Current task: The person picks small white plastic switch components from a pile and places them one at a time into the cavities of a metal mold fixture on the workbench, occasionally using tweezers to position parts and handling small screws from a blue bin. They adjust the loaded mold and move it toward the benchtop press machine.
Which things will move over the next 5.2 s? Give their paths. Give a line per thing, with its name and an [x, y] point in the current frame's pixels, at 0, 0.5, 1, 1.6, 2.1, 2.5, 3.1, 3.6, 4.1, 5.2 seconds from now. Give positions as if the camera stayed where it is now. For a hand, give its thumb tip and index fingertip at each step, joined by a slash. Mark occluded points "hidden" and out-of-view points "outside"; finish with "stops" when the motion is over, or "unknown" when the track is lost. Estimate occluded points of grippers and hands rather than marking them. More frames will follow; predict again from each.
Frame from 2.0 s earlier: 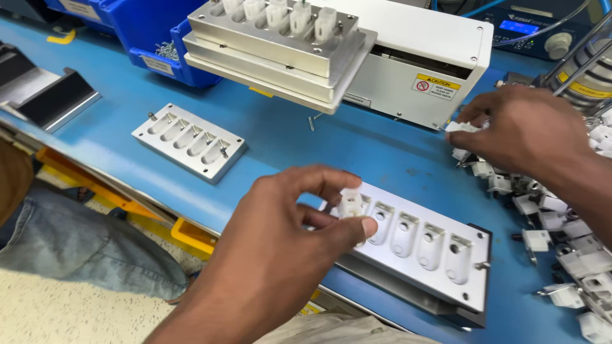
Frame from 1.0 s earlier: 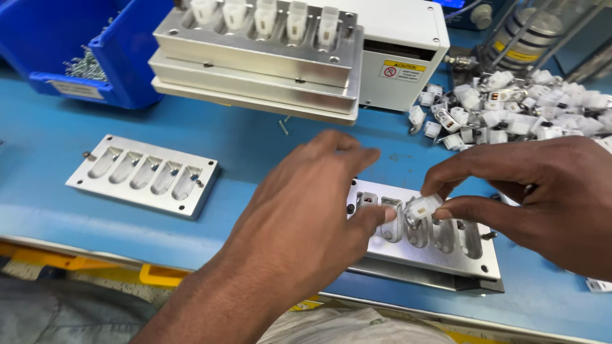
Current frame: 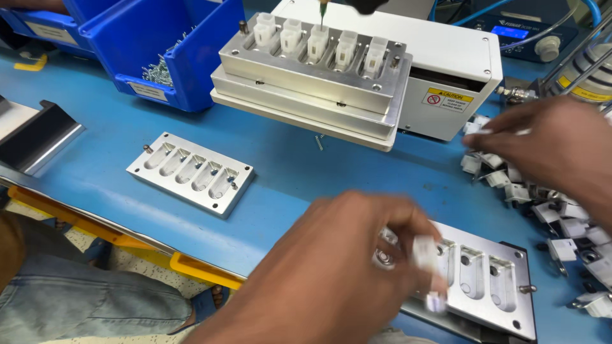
white plastic switch component: [427, 258] [416, 248] hidden hidden hidden hidden hidden hidden hidden hidden
white plastic switch component: [476, 129] [443, 255] [441, 255] [448, 248] stops
white plastic switch component: hidden hidden [471, 163] [468, 271] [472, 262] [466, 265] hidden hidden hidden hidden
white plastic switch component: hidden hidden hidden hidden hidden [517, 198] [526, 198] [552, 255] [495, 264] [578, 249]
left hand: [425, 283]/[412, 263] [407, 262]/[416, 240] [438, 278]/[442, 238] [448, 275]/[453, 235] [470, 285]/[475, 231] [465, 289]/[462, 260] [542, 216]/[528, 179] [527, 258]/[528, 250] [503, 274]/[504, 256] outside/[605, 240]
right hand: [465, 150]/[488, 141] [452, 277]/[464, 250] [464, 180]/[482, 153] [487, 301]/[499, 274] [477, 253]/[473, 231] [523, 219]/[507, 197] [537, 199]/[544, 173] [578, 277]/[573, 242] [570, 258]/[576, 261] [603, 244]/[561, 267]

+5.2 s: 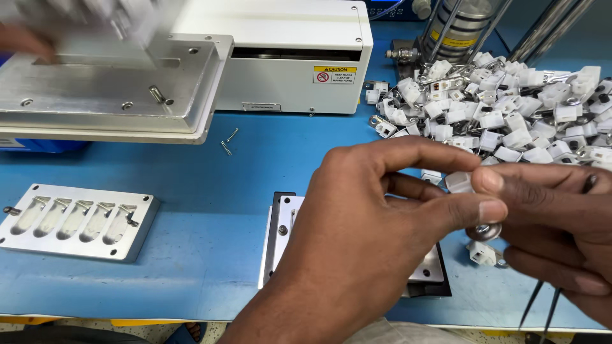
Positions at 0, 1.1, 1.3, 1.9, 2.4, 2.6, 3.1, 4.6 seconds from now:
black tweezers: [564, 248] [542, 185] [538, 182] [488, 161] [469, 159] [450, 166] [454, 151] hidden
white plastic switch component: hidden hidden hidden hidden [385, 225] [387, 225] [187, 21] [187, 21]
white plastic switch component: [466, 188] [429, 214] [420, 222] [411, 225] [410, 230] stops
left hand: [509, 207]/[476, 176] [428, 237]/[427, 215] [420, 244]/[421, 223] [426, 249]/[408, 215] [404, 246]/[384, 210] [396, 249]/[376, 224] [379, 249]/[365, 211] [321, 288]/[314, 186]
right hand: [490, 175]/[467, 204] [574, 156]/[545, 159] [576, 149]/[549, 150] [479, 166]/[471, 161] [452, 163]/[447, 156] [436, 171]/[433, 163] [438, 163]/[437, 157] [420, 228]/[427, 174]

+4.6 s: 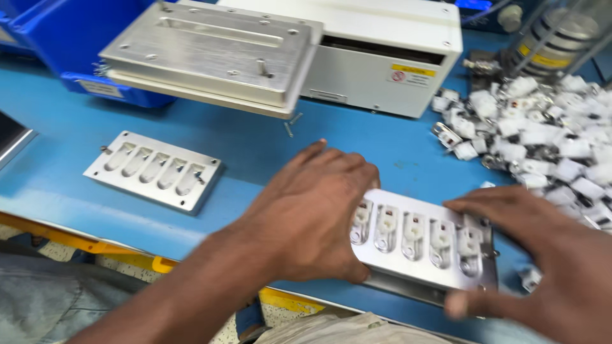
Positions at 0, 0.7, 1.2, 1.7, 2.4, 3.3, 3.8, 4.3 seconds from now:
five-cavity metal mold: [414, 241] outside [192, 16] [227, 32] [224, 38] stops
five-cavity metal mold: [153, 171] [153, 171] [153, 171] [153, 171] [153, 171] [154, 185] [426, 240] [404, 236]
black tweezers: hidden hidden outside [379, 34] hidden [217, 160] [342, 187] [481, 217]
left hand: [365, 281]/[373, 183] [166, 11]/[157, 5] [182, 43]/[163, 1] [180, 56]/[129, 3] [177, 246]/[165, 232] [153, 173]/[135, 160] [346, 233]/[334, 200] [382, 256]/[350, 190]
right hand: [468, 247]/[485, 194] [286, 69]/[328, 16] [323, 93]/[350, 7] [317, 74]/[342, 21] unknown

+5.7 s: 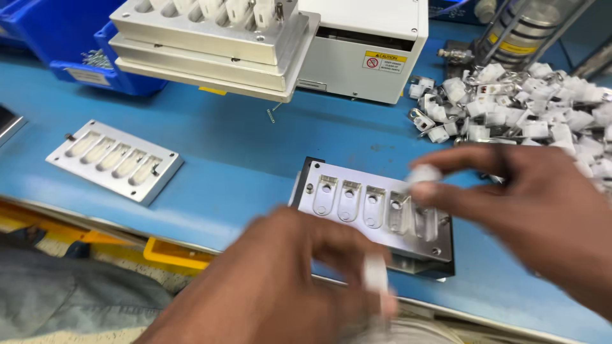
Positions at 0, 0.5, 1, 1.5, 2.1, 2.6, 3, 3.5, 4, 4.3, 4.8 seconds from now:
black tweezers: [499, 162] [416, 182] [503, 192] [594, 182] [585, 172] [576, 162] [598, 186] outside [492, 195] [529, 189] [496, 152]
white plastic switch component: [376, 277] [327, 189] [328, 190] [330, 192] hidden hidden hidden hidden hidden hidden hidden
white plastic switch component: [422, 179] [355, 195] hidden hidden hidden hidden hidden hidden hidden hidden hidden
white plastic switch component: hidden hidden [509, 206] [492, 159] [374, 206] stops
white plastic switch component: hidden hidden hidden hidden [515, 225] [439, 162] [402, 161] [399, 211] [400, 210] [400, 206] [399, 201]
white plastic switch component: hidden hidden hidden hidden hidden hidden hidden [522, 178] [424, 217] stops
left hand: [372, 289]/[365, 260] [341, 203]/[343, 178] [394, 177]/[394, 149] [517, 175]/[492, 153] [363, 221]/[382, 192] [441, 202]/[417, 144] [423, 175]/[410, 167] [401, 214]/[390, 206] [405, 213]/[401, 194] [427, 231]/[427, 202] [425, 234]/[416, 209]
right hand: [434, 193]/[445, 178] [362, 205]/[388, 188] [510, 222]/[497, 198] [520, 169]/[498, 177] [519, 220]/[520, 215] [482, 163]/[477, 171] [514, 207]/[524, 176] [518, 189]/[524, 174] [424, 215]/[441, 218] [499, 196]/[491, 190] [489, 158]/[478, 153]

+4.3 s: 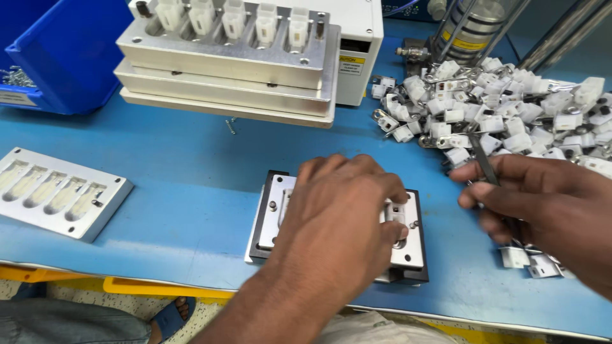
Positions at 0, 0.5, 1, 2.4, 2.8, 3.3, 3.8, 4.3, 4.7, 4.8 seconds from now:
five-cavity metal mold: [344, 222] [344, 222] [344, 222] [344, 222] [344, 222] [301, 111] [118, 1] [130, 23] [116, 31] [116, 31]
black tweezers: [492, 180] [459, 149] [441, 152] [332, 135] [306, 86] [271, 21] outside [269, 21] hidden hidden
white plastic switch component: hidden hidden hidden [298, 200] outside stops
white plastic switch component: [371, 211] [370, 205] [372, 212] hidden [155, 4] stops
white plastic switch component: [396, 214] [395, 216] [184, 7] stops
left hand: [400, 234]/[397, 204] [398, 237]/[387, 212] [379, 233]/[369, 206] [305, 217]/[296, 196] [298, 269]/[276, 161] [248, 160]/[220, 96] [86, 22]/outside [105, 95]/[3, 22] [155, 254]/[156, 236] [165, 264]/[166, 248]
right hand: [466, 189]/[458, 183] [452, 155]/[442, 151] [425, 150]/[416, 144] [321, 150]/[316, 147] [371, 236]/[370, 160] [355, 206]/[352, 95] [195, 67]/outside [201, 67]/[232, 13] [327, 34]/[339, 6] [324, 41]/[335, 15]

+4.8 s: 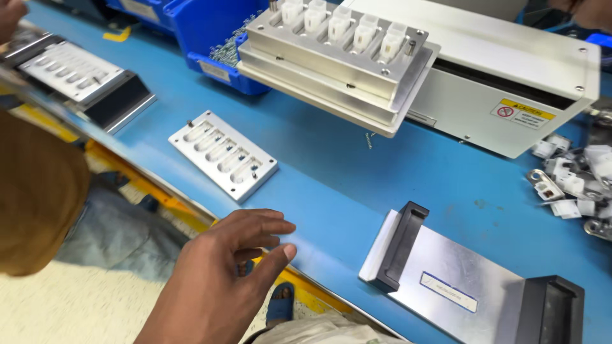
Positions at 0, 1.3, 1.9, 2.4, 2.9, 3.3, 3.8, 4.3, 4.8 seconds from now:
five-cavity metal mold: [223, 155] [290, 257] [478, 278] [484, 290] stops
black tweezers: hidden [356, 274] [535, 279] [594, 155] outside [610, 123] hidden hidden hidden
white plastic switch component: hidden hidden hidden [555, 177] [536, 171] [454, 226] [413, 251] [428, 249] hidden
white plastic switch component: hidden hidden hidden hidden hidden [546, 148] [535, 124] [468, 256] [459, 258]
left hand: [283, 248]/[282, 232] [257, 219]/[273, 219] [444, 246]/[383, 202] [438, 231]/[406, 187] [560, 209]/[513, 195] [493, 251]/[450, 221] [431, 284]/[408, 257] [433, 268]/[431, 242] [447, 277]/[469, 238]
right hand: [493, 79]/[514, 53] [296, 340]/[350, 245] [471, 333]/[506, 241] [548, 197]/[556, 167] [540, 170]/[556, 145] [560, 154]/[574, 146] [531, 133]/[553, 125] [498, 275]/[512, 260] [499, 272]/[508, 252]

